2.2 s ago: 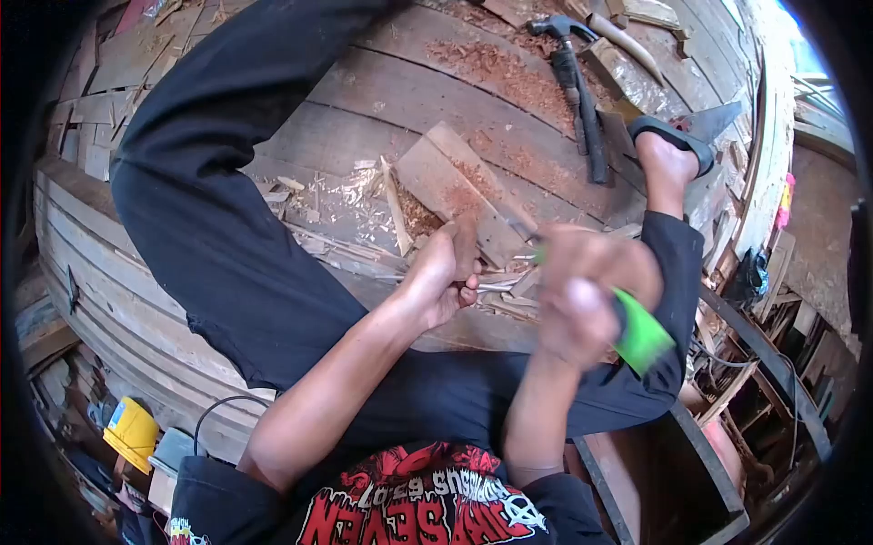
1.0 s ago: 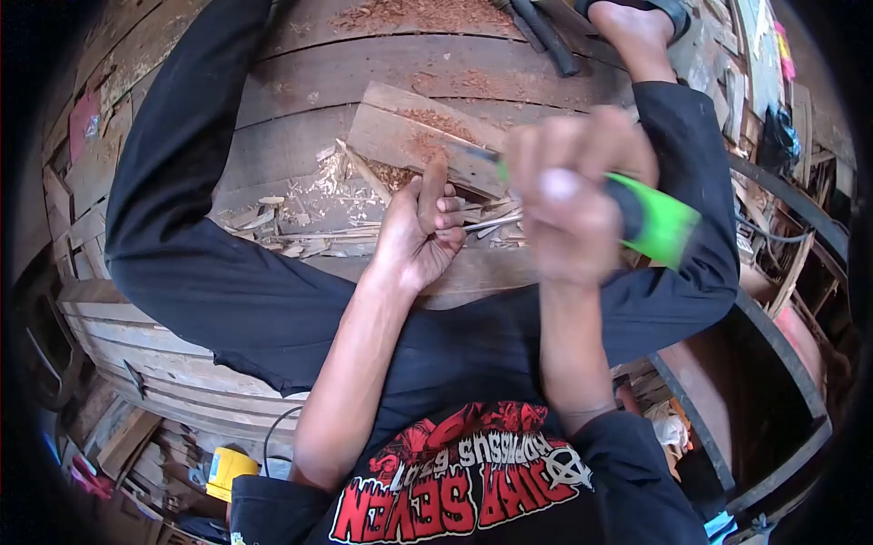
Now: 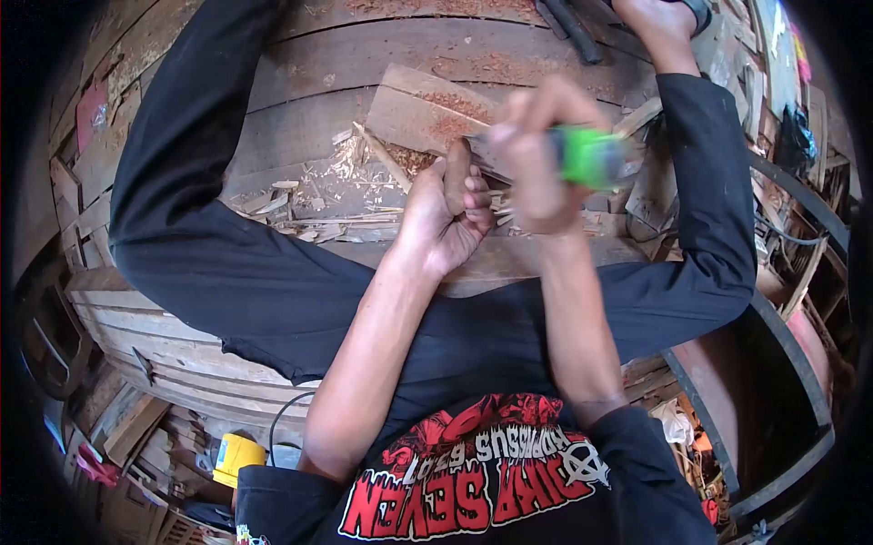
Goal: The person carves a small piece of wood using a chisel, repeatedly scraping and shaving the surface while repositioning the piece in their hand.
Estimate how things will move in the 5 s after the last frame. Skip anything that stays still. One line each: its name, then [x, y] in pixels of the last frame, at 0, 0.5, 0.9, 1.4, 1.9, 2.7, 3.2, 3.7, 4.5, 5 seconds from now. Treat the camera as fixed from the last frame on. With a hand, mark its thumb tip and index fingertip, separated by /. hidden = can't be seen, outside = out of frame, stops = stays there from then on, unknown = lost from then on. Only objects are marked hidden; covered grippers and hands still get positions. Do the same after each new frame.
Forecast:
green-handled chisel: [546, 150] [524, 174] [554, 185] [573, 174] [557, 154] [634, 146] [638, 155] [563, 126] [563, 119] [584, 112]
small reddish wooden peg: [457, 178] [464, 188] [464, 182] [461, 185] [463, 185] [460, 181] [485, 238] [413, 252] [405, 252] [417, 229]
left hand: [453, 143]/[469, 158] [446, 151]/[477, 172] [440, 150]/[469, 168] [451, 153]/[477, 170] [446, 153]/[474, 174] [442, 157]/[478, 180] [477, 227]/[482, 218] [362, 151]/[400, 181] [407, 135]/[414, 156] [428, 148]/[437, 163]
right hand: [504, 129]/[540, 148] [480, 159]/[518, 173] [524, 161]/[562, 181] [526, 155]/[557, 176] [518, 130]/[551, 154] [623, 111]/[636, 144] [714, 139]/[689, 147] [655, 147]/[601, 125] [649, 128]/[600, 120] [665, 141]/[620, 124]

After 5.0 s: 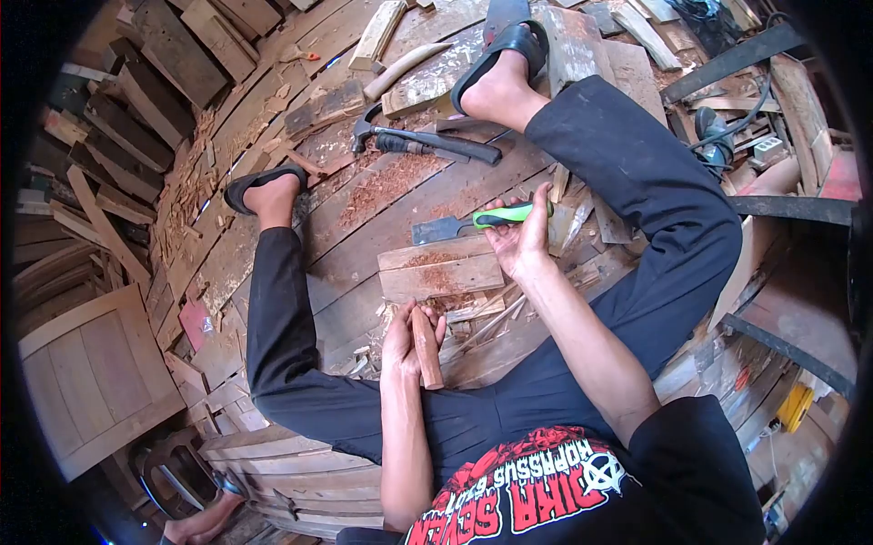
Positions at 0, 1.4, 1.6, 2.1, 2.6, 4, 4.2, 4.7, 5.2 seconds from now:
green-handled chisel: [480, 219] [432, 296] [418, 304] [416, 297] [388, 303] [416, 316] [385, 323] [411, 300] [431, 303]
small reddish wooden peg: [426, 349] [428, 305] [431, 302] [429, 301] [437, 301] [439, 308] [440, 302] [436, 304] [443, 304]
left hand: [410, 300]/[419, 306] [427, 296]/[434, 286] [427, 294]/[433, 285] [421, 292]/[432, 293] [426, 300]/[439, 290] [428, 295]/[440, 294] [429, 300]/[443, 292] [424, 296]/[439, 286] [431, 300]/[447, 282]
right hand: [551, 184]/[515, 203] [418, 305]/[446, 306] [405, 316]/[434, 316] [402, 285]/[425, 289] [385, 300]/[409, 297] [404, 313]/[421, 312] [384, 338]/[409, 333] [405, 288]/[419, 292] [421, 294]/[439, 301]

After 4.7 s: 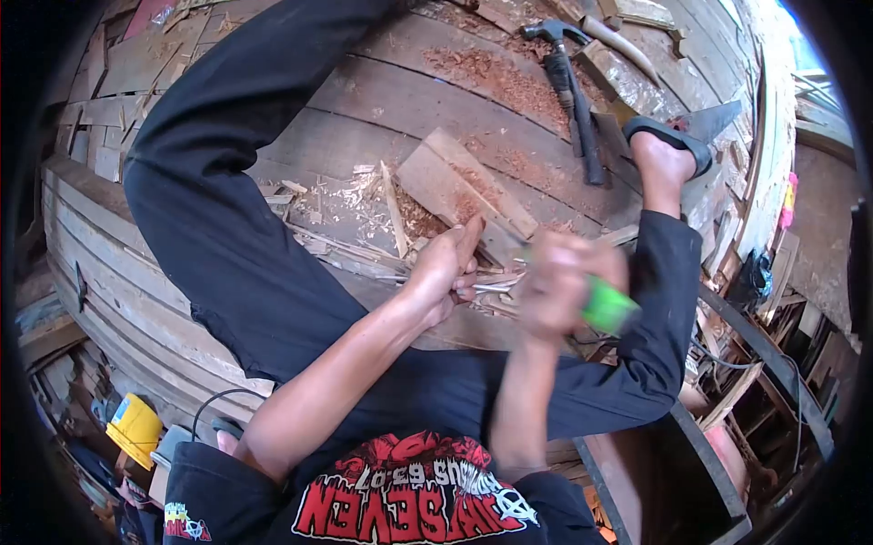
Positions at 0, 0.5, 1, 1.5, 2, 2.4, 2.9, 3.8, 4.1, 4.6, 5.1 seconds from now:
green-handled chisel: [557, 278] [551, 290] [591, 308] [570, 283] [529, 274] [580, 297] [574, 286] [565, 284] [564, 282] [578, 296] [639, 304]
left hand: [464, 226]/[486, 233] [462, 235]/[488, 232] [463, 234]/[487, 232] [468, 229]/[484, 239] [472, 224]/[496, 230] [469, 233]/[485, 227] [469, 229]/[490, 224] [469, 229]/[491, 212] [471, 235]/[493, 226] [469, 235]/[493, 228] [476, 230]/[486, 248]
right hand: [575, 267]/[574, 281] [553, 274]/[557, 295] [631, 329]/[617, 338] [583, 270]/[582, 291] [534, 252]/[540, 272] [600, 291]/[605, 309] [566, 281]/[560, 298] [591, 278]/[593, 298] [552, 256]/[561, 278] [593, 301]/[590, 318] [679, 302]/[672, 318]

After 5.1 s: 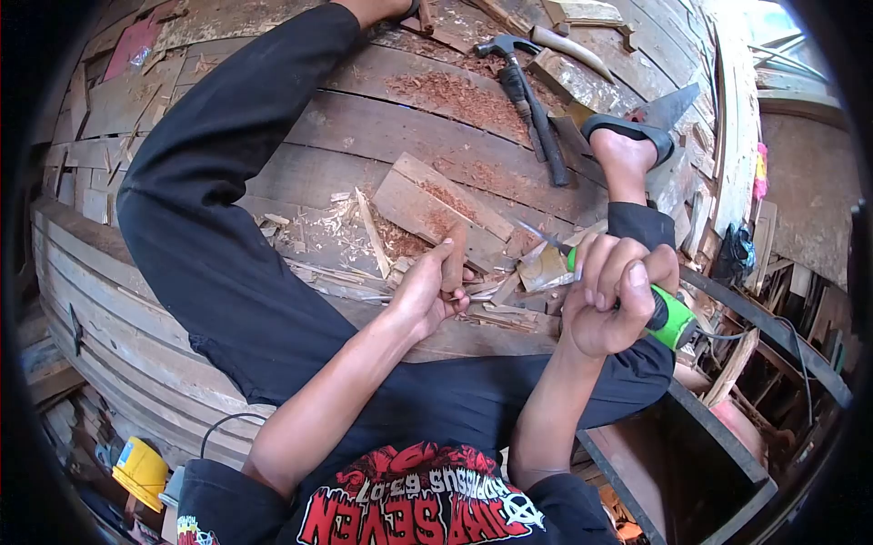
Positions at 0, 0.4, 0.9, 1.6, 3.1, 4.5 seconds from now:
green-handled chisel: [597, 275] [523, 282] [525, 272] [543, 271] [523, 280] [617, 272]
small reddish wooden peg: [453, 258] [449, 258] [457, 264] [457, 259] [463, 262] [477, 270]
left hand: [449, 240]/[461, 256] [452, 236]/[465, 252] [448, 248]/[465, 256] [443, 244]/[462, 260] [455, 241]/[473, 249] [468, 258]/[479, 277]
right hand: [634, 266]/[634, 284] [520, 264]/[538, 288] [540, 263]/[553, 279] [562, 261]/[570, 279] [513, 262]/[529, 283] [635, 238]/[634, 269]

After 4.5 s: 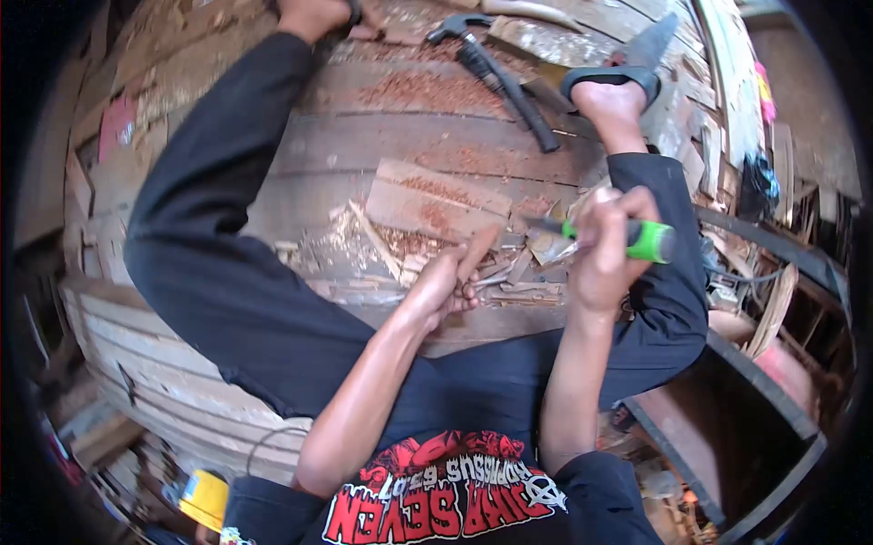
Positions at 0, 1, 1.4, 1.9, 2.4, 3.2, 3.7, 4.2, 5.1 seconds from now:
green-handled chisel: [593, 233] [568, 263] [562, 260] [576, 261] [605, 281] [546, 265] [495, 270] [500, 259] [505, 285]
small reddish wooden peg: [475, 255] [414, 273] [395, 265] [435, 253] [446, 257] [442, 250] [437, 263] [437, 250] [435, 252]
left hand: [462, 245]/[479, 262] [385, 217]/[412, 247] [379, 226]/[400, 230] [422, 262]/[446, 243] [438, 245]/[459, 259] [435, 236]/[455, 248] [435, 244]/[454, 256] [431, 239]/[448, 250] [407, 235]/[444, 255]
right hand: [606, 191]/[612, 226] [561, 225]/[561, 231] [549, 228]/[548, 231] [554, 228]/[552, 247] [600, 270]/[598, 288] [538, 256]/[551, 277] [473, 259]/[496, 278] [493, 248]/[515, 266] [507, 295]/[533, 306]

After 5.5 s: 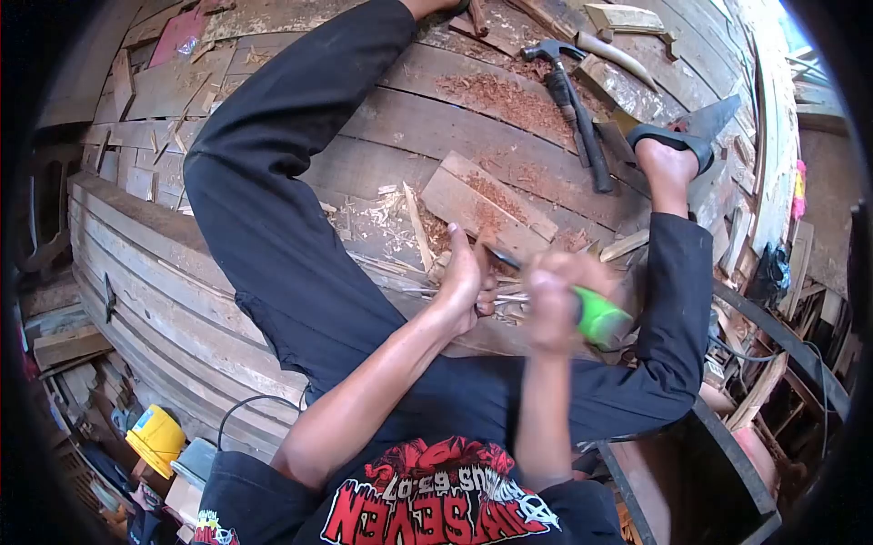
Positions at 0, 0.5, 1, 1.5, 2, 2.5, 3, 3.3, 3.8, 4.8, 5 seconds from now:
green-handled chisel: [552, 289] [564, 276] [576, 286] [548, 278] [571, 336] [554, 308] [588, 338] [568, 321] [531, 310] [543, 294] [547, 301]
left hand: [454, 224]/[499, 242] [451, 222]/[498, 245] [452, 226]/[498, 247] [449, 216]/[497, 248] [450, 226]/[497, 263] [456, 220]/[503, 249] [456, 221]/[503, 252] [457, 224]/[506, 261] [449, 215]/[511, 244] [456, 207]/[509, 240] [449, 205]/[501, 247]
right hand: [549, 287]/[564, 298] [573, 265]/[582, 283] [610, 297]/[618, 312] [553, 272]/[569, 289] [591, 376]/[606, 382] [569, 321]/[582, 333] [617, 389]/[618, 390] [572, 354]/[588, 362] [527, 326]/[549, 339] [530, 295]/[543, 319] [552, 304]/[566, 321]

